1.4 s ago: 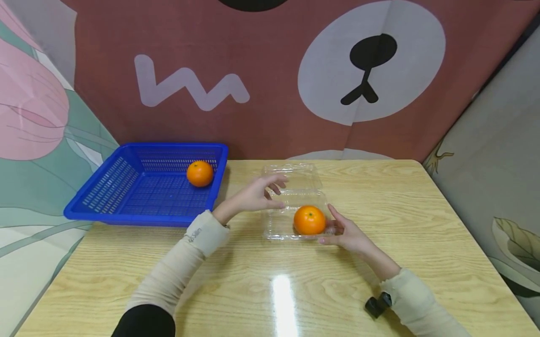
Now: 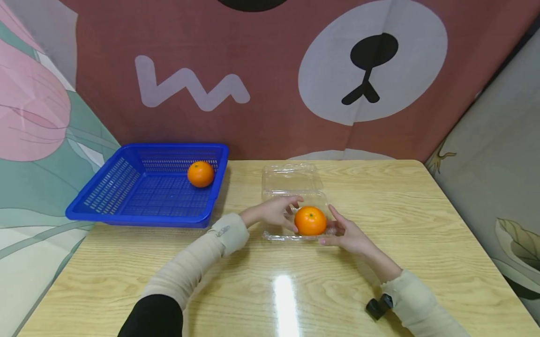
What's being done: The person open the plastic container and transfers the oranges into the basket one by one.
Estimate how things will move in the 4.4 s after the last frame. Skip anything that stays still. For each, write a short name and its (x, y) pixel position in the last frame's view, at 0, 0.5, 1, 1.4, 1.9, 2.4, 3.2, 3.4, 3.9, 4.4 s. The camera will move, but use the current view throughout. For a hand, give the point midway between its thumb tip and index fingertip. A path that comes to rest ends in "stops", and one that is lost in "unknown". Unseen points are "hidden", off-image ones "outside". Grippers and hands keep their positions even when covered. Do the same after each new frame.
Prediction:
orange: (310, 221) (310, 221) (310, 221) (306, 219) (303, 213) (302, 208) (291, 189) (289, 187) (282, 179) (271, 167)
left hand: (304, 216) (309, 220) (310, 222) (308, 219) (304, 214) (303, 210) (291, 191) (289, 189) (282, 180) (271, 168)

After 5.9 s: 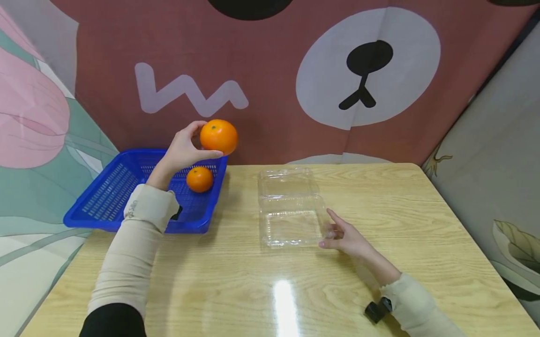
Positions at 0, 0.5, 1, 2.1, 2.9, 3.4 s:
orange: (219, 138) (204, 140) (189, 138) (162, 150) (169, 167) hidden
left hand: (219, 139) (203, 140) (186, 139) (162, 150) (167, 167) unknown

